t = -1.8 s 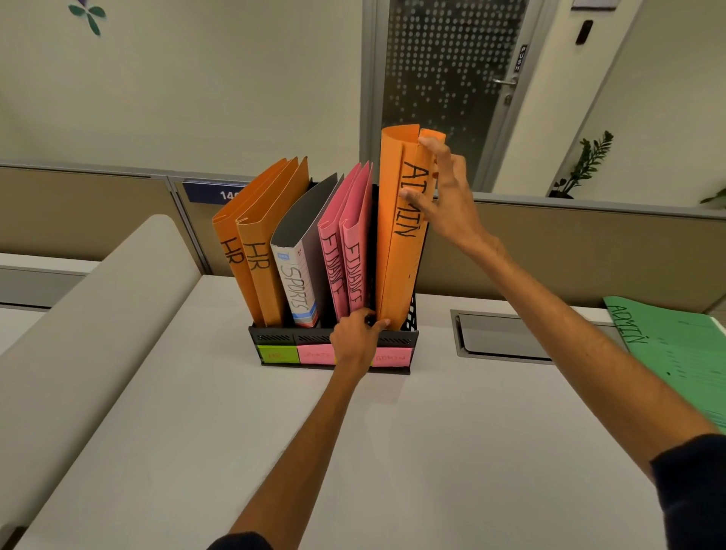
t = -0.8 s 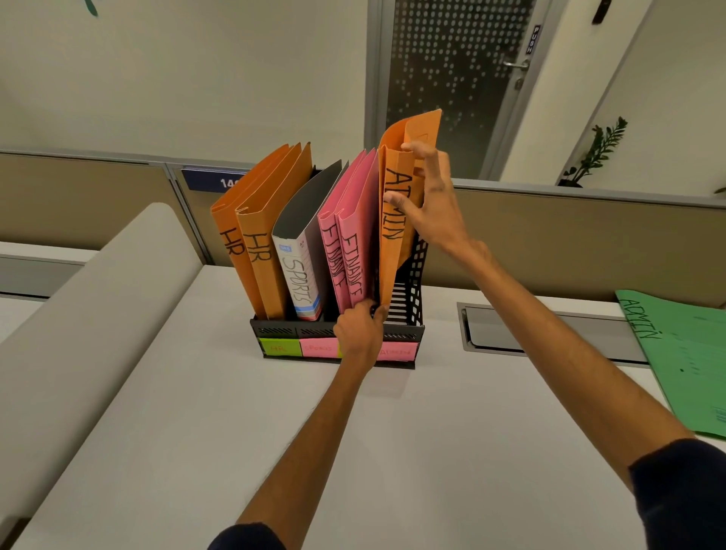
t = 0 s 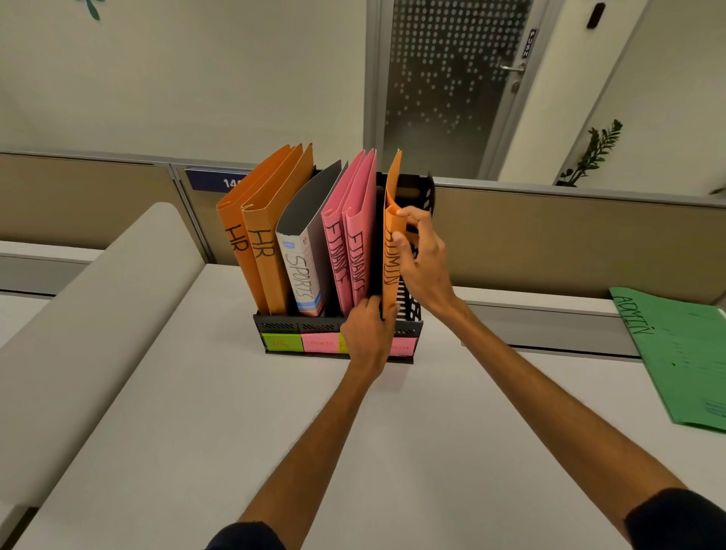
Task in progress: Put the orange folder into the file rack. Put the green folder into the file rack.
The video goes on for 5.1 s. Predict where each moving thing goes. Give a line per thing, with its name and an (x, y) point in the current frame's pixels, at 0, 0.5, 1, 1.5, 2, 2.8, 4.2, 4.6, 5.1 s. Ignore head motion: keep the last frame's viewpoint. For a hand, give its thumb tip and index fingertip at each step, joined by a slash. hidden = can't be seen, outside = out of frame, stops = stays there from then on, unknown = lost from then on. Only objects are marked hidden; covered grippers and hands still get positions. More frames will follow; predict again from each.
left hand: (396, 301)/(383, 301) (384, 298)/(377, 304) (382, 308)/(377, 306) (378, 326)/(367, 315) (407, 358)/(394, 346) (610, 424)/(575, 403) (716, 409)/(676, 389) (700, 385)/(664, 376) (721, 394)/(688, 384)
right hand: (395, 232)/(399, 214) (369, 243)/(378, 201) (378, 258)/(397, 210) (406, 304)/(402, 280) (465, 354)/(468, 337) (677, 435)/(666, 414) outside outside outside

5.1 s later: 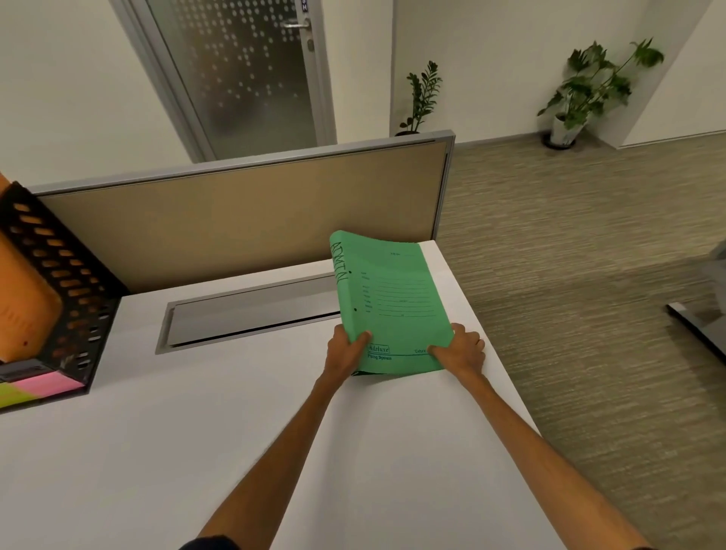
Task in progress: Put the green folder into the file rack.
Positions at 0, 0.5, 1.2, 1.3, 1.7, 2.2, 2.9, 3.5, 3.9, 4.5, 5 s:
green ADMIN folder: (389, 304) (378, 285) (271, 319) (244, 327) (113, 350) outside outside outside outside outside outside
left hand: (368, 333)/(355, 330) (347, 348)/(338, 334) (235, 424)/(224, 399) (215, 440)/(201, 411) (98, 478)/(122, 449) outside/(42, 442) outside outside outside outside outside
right hand: (430, 349)/(452, 330) (384, 319)/(415, 296) (173, 263)/(213, 195) (128, 285)/(170, 215) outside outside outside outside outside outside outside

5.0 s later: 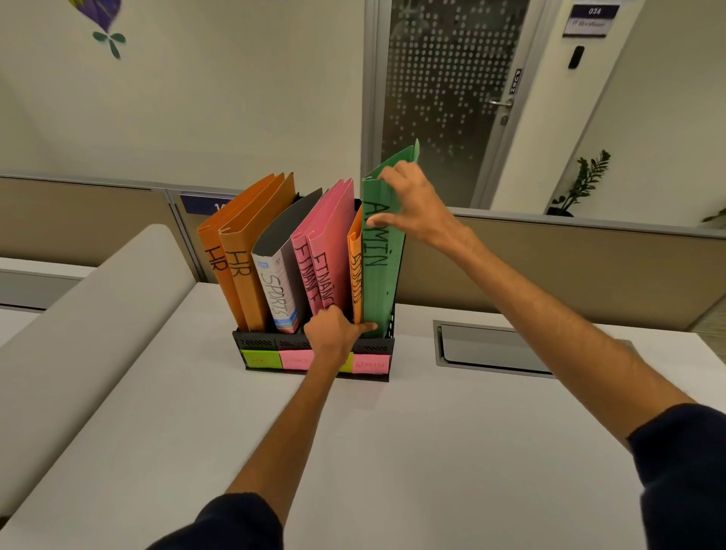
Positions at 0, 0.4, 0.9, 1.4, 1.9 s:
green ADMIN folder: (383, 244) (377, 245) (380, 255) stops
left hand: (378, 324)/(341, 332) (378, 326)/(346, 331) (371, 318)/(348, 323) (367, 317)/(352, 297) (368, 311)/(358, 296)
right hand: (367, 222)/(380, 184) (359, 225)/(371, 203) (380, 251)/(387, 219) (373, 279)/(373, 228) (379, 284)/(381, 263)

